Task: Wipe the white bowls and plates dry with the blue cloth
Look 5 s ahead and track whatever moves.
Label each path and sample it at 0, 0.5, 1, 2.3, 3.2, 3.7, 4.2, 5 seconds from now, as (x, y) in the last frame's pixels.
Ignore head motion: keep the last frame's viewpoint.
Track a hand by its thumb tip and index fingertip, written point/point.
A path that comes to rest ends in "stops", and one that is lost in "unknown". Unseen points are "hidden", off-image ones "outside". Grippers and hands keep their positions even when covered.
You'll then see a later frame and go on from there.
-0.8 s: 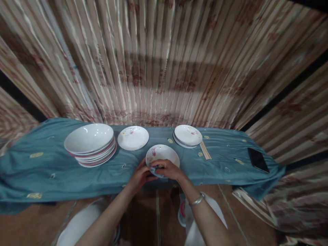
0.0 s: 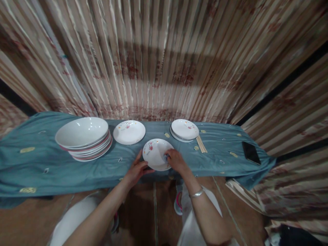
blue cloth: (167, 158) (162, 149) (151, 153) (166, 153) (149, 148) (148, 156) (154, 164) (167, 165)
right hand: (169, 158)/(164, 156) (163, 149)/(158, 147) (153, 154)/(148, 150) (169, 154)/(165, 153) (151, 149)/(147, 141) (147, 153)/(142, 152) (150, 163)/(147, 160) (169, 165)/(164, 165)

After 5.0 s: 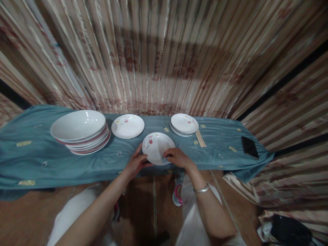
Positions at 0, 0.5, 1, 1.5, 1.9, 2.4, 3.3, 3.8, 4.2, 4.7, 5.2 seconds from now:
small white floral plate: (158, 148) (158, 148) (160, 148) (159, 148) (160, 148) (160, 149) (158, 148) (158, 149) (158, 148) (158, 147) (162, 142)
blue cloth: (166, 159) (168, 147) (165, 136) (150, 137) (146, 150) (153, 161) (175, 150) (178, 149) (176, 148) (181, 144) (185, 140)
left hand: (149, 155)/(144, 142) (149, 155)/(144, 142) (150, 155)/(145, 141) (149, 155)/(143, 143) (149, 156)/(144, 146) (149, 156)/(146, 144) (148, 155)/(142, 144) (151, 157)/(148, 146) (158, 166)/(164, 163) (162, 162)/(168, 161) (162, 150)/(161, 150)
right hand: (168, 158)/(163, 159) (171, 147)/(166, 144) (166, 138)/(164, 132) (152, 137)/(147, 132) (143, 145)/(138, 145) (149, 160)/(146, 160) (177, 148)/(174, 145) (181, 144)/(179, 142) (182, 137)/(179, 141) (184, 138)/(184, 137) (193, 135)/(190, 134)

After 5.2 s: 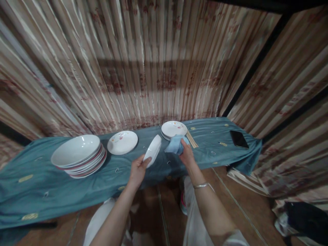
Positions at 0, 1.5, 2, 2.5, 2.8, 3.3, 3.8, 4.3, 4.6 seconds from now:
small white floral plate: (153, 151) (149, 156) (147, 158) (148, 159) (148, 160) (147, 161) (148, 161) (151, 161) (151, 161)
blue cloth: (175, 145) (158, 146) (155, 153) (153, 160) (145, 158) (139, 152) (140, 149) (152, 144) (159, 147)
left hand: (153, 158)/(153, 158) (142, 155)/(143, 152) (139, 156)/(142, 154) unknown
right hand: (181, 139)/(179, 138) (153, 148)/(154, 141) unknown

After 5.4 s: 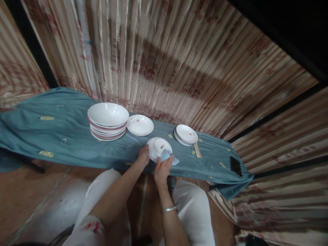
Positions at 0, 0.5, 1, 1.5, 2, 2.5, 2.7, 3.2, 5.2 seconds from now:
blue cloth: (168, 157) (160, 159) (157, 151) (158, 143) (158, 141) (159, 138) (162, 138) (167, 143) (157, 138)
right hand: (160, 158)/(169, 153) (151, 166)/(155, 155) (152, 160)/(148, 150) (149, 151)/(146, 143) (148, 144)/(148, 139) (152, 139)/(152, 135) (155, 138)/(156, 135) (166, 145)/(165, 144) (148, 140)/(148, 140)

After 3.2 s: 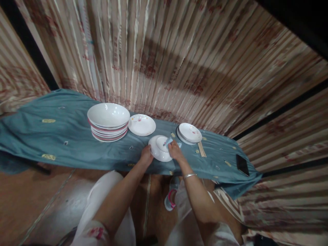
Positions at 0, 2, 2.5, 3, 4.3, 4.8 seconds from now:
blue cloth: (170, 142) (159, 137) (164, 138) (166, 137) (172, 153) (166, 155)
right hand: (169, 145)/(167, 144) (150, 140)/(150, 140) (156, 135)/(157, 137) (167, 138)/(168, 139) (166, 157)/(174, 152) (161, 160)/(168, 151)

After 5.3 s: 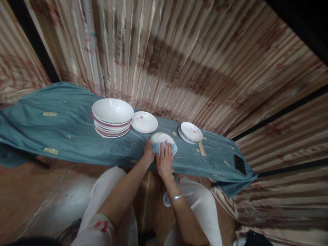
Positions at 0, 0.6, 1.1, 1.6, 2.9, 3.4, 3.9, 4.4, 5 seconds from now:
small white floral plate: (163, 146) (163, 145) (164, 145) (164, 145) (168, 142) (173, 138) (178, 139) (176, 142) (186, 135)
blue cloth: (164, 148) (161, 140) (162, 138) (164, 136) (177, 149) (179, 138) (187, 152) (186, 157) (193, 154)
left hand: (149, 139)/(156, 138) (149, 139)/(153, 138) (150, 138)/(156, 136) (150, 139)/(156, 136) (166, 138)/(163, 136) (176, 137)/(172, 134) (182, 148)/(184, 146) (180, 154)/(182, 144) (178, 137)/(174, 134)
right hand: (158, 154)/(161, 144) (153, 146)/(155, 137) (153, 140)/(158, 132) (157, 136)/(159, 131) (180, 139)/(176, 136) (182, 135)/(180, 133) (189, 136)/(184, 143) (186, 142)/(184, 148) (198, 140)/(192, 144)

